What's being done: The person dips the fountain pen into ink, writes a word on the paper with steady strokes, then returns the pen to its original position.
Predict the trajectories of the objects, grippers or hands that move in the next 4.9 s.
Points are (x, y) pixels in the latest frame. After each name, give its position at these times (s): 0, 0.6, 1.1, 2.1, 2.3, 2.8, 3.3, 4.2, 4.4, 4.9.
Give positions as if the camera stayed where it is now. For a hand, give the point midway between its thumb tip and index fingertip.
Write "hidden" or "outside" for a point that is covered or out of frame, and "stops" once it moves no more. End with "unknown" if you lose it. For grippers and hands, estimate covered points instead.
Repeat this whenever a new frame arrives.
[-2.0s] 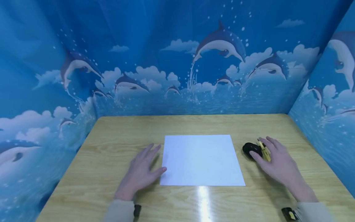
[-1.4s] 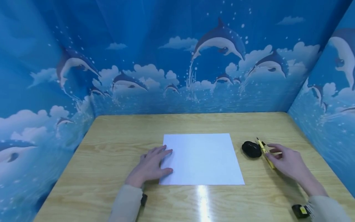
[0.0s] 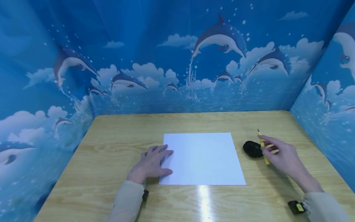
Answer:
yellow fountain pen: (264, 149) (263, 148) (259, 144) (272, 145) (272, 149) (272, 149) (269, 151) (269, 152) (269, 152) (271, 149)
right hand: (260, 142) (260, 143) (261, 143) (262, 144) (261, 145) (259, 148) (258, 149) (259, 150) (259, 150) (260, 147)

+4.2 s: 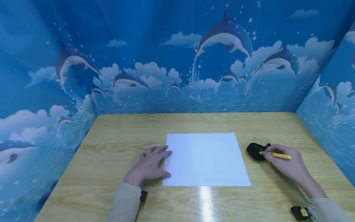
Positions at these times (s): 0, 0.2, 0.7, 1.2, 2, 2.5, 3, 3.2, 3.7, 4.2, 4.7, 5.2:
yellow fountain pen: (275, 155) (275, 155) (277, 152) (275, 152) (258, 149) (243, 148) (229, 145) (224, 144) (211, 142) (203, 142) (196, 142) (189, 143)
right hand: (264, 153) (264, 153) (265, 149) (261, 149) (245, 147) (230, 147) (217, 144) (213, 144) (201, 143) (193, 143) (187, 144) (180, 145)

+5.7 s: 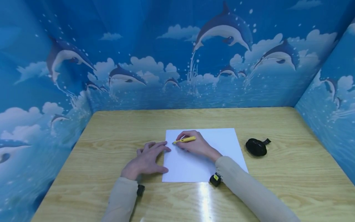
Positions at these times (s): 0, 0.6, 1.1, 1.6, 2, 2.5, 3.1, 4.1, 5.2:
yellow fountain pen: (184, 141) (183, 141) (185, 141) (186, 141) (187, 141) (190, 141) (194, 141) (199, 141) (205, 141)
right hand: (176, 143) (176, 143) (177, 144) (179, 144) (179, 144) (182, 144) (186, 144) (191, 144) (197, 144)

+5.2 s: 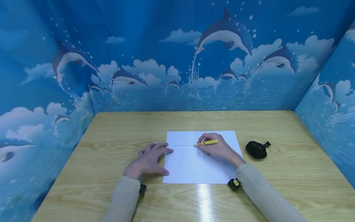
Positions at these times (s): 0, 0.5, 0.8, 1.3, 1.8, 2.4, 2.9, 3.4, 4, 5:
yellow fountain pen: (206, 143) (209, 143) (211, 143) (215, 144) (217, 144) (219, 144) (222, 144) (224, 144) (229, 144) (234, 145)
right hand: (198, 146) (201, 146) (203, 146) (206, 146) (208, 146) (211, 146) (213, 146) (216, 146) (220, 146) (226, 146)

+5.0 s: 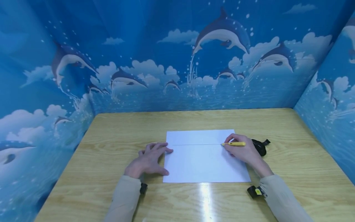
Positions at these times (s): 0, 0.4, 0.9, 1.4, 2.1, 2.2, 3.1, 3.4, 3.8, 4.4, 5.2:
yellow fountain pen: (234, 144) (235, 144) (238, 144) (240, 144) (242, 144) (242, 144) (243, 144) (242, 142) (234, 140) (222, 135) (215, 130)
right hand: (225, 145) (227, 145) (229, 144) (231, 145) (233, 145) (233, 145) (234, 144) (233, 142) (224, 140) (212, 134) (206, 130)

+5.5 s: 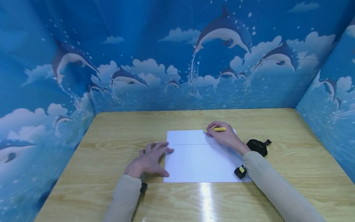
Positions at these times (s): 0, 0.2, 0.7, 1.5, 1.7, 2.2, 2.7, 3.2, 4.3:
right hand: (207, 129) (207, 129) (207, 129) (206, 130) (206, 130) (206, 131) (206, 132) (206, 133) (206, 137)

